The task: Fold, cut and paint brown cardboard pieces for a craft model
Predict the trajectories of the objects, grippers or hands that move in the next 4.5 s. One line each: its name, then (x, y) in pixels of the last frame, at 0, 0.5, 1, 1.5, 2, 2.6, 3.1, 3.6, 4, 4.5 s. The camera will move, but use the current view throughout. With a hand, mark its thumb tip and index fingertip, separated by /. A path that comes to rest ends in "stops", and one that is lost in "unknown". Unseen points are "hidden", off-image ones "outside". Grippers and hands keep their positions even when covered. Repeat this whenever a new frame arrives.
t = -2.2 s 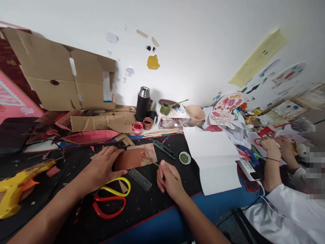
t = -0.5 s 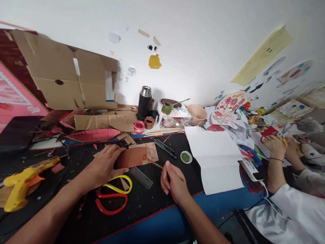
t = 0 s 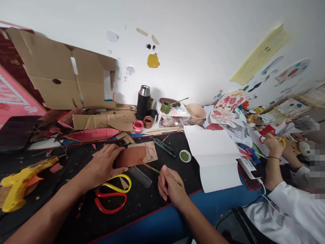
green-handled paintbrush: (158, 172) (160, 173) (165, 171) (165, 171) (166, 170) (163, 165) (161, 166) (162, 174) (162, 167) (165, 173)
right hand: (163, 164)/(162, 182) (164, 165)/(164, 184) (168, 163)/(167, 182) (169, 163)/(168, 181) (169, 162)/(167, 179) (165, 160)/(156, 162) (164, 162)/(157, 175) (161, 171)/(162, 190) (163, 163)/(158, 178) (165, 170)/(164, 189)

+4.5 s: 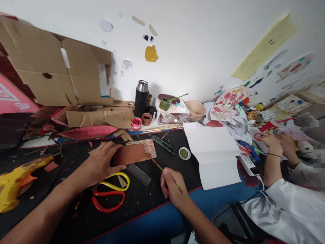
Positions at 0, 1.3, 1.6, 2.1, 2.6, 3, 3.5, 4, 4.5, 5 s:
green-handled paintbrush: (164, 171) (157, 177) (165, 167) (164, 163) (166, 163) (161, 167) (160, 170) (155, 172) (155, 172) (160, 169)
right hand: (164, 168)/(163, 187) (157, 174)/(159, 195) (167, 163)/(160, 179) (165, 158)/(154, 167) (168, 158)/(163, 176) (162, 162)/(161, 181) (161, 163)/(162, 182) (156, 167)/(157, 189) (155, 168)/(157, 189) (162, 164)/(162, 184)

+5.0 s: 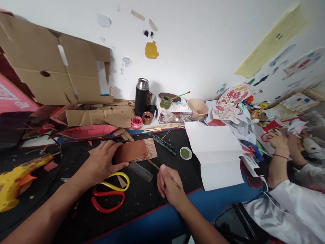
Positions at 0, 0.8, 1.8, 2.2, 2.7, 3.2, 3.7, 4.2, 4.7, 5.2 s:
green-handled paintbrush: (160, 170) (154, 157) (154, 168) (143, 173) (148, 173) (153, 170) (145, 169) (156, 161) (149, 154) (155, 162)
right hand: (162, 165)/(163, 185) (154, 152)/(155, 171) (155, 164)/(157, 184) (142, 169)/(146, 191) (151, 167)/(153, 188) (157, 163)/(158, 183) (147, 163)/(149, 184) (156, 156)/(157, 176) (150, 150)/(150, 167) (154, 158)/(156, 177)

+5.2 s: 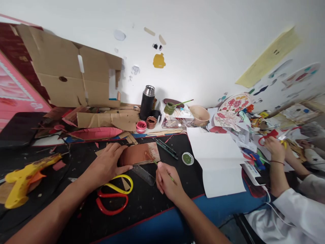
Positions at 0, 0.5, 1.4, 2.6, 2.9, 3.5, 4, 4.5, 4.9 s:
green-handled paintbrush: (159, 165) (161, 166) (161, 168) (161, 119) (160, 119) (161, 121) (160, 130) stops
brown-painted cardboard piece: (135, 155) (134, 154) (134, 155) (134, 154) (134, 154) (134, 154) (135, 154) (134, 143) (134, 141)
left hand: (131, 164)/(128, 148) (131, 163)/(129, 148) (126, 167)/(128, 145) (125, 165)/(128, 148) (124, 165)/(127, 148) (125, 165)/(128, 148) (126, 165)/(128, 148) (125, 156)/(124, 137) (126, 154)/(124, 135)
right hand: (159, 162)/(160, 180) (161, 163)/(162, 182) (160, 164)/(160, 180) (161, 109)/(159, 119) (159, 110)/(156, 120) (161, 111)/(157, 117) (162, 128)/(159, 131) (160, 136)/(154, 139) (151, 131)/(149, 142)

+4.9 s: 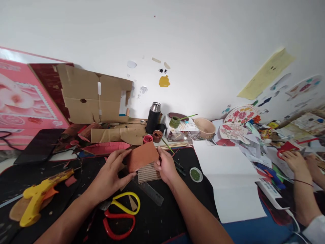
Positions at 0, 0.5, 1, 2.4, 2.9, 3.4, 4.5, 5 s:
brown-painted cardboard piece: (143, 156) (144, 158) (126, 138) (132, 127) (134, 128) (131, 128) stops
left hand: (134, 170)/(132, 150) (135, 172)/(135, 151) (121, 155)/(111, 138) (129, 134)/(125, 122) (130, 128)/(126, 121) (140, 157)/(141, 159) (123, 158)/(122, 160) (118, 173)/(117, 161)
right hand: (158, 145)/(156, 156) (159, 149)/(157, 159) (155, 157)/(151, 165) (141, 171)/(143, 179) (141, 172)/(143, 179) (170, 151)/(163, 162) (160, 156)/(154, 166) (150, 158)/(145, 169)

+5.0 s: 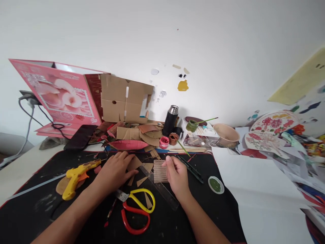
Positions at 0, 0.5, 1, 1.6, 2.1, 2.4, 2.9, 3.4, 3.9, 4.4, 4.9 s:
small plain cardboard rectangle: (134, 163) (135, 162) (137, 161) (139, 158) (146, 159) (145, 162) (146, 163) (144, 163) (134, 160) (131, 166) hidden
left hand: (136, 168)/(136, 157) (135, 165)/(138, 154) (137, 164)/(139, 155) (140, 162)/(140, 152) (145, 165)/(145, 154) (143, 159)/(139, 167) (143, 161)/(136, 169) (143, 160)/(136, 168) (132, 153)/(126, 164) (132, 158)/(132, 155) (144, 165)/(145, 166)
right hand: (167, 156)/(161, 168) (160, 146)/(155, 158) (157, 154)/(155, 163) (156, 154)/(153, 161) (152, 157)/(157, 168) (151, 158)/(155, 168) (151, 156)/(155, 166) (151, 156)/(154, 167) (161, 148)/(158, 158) stops

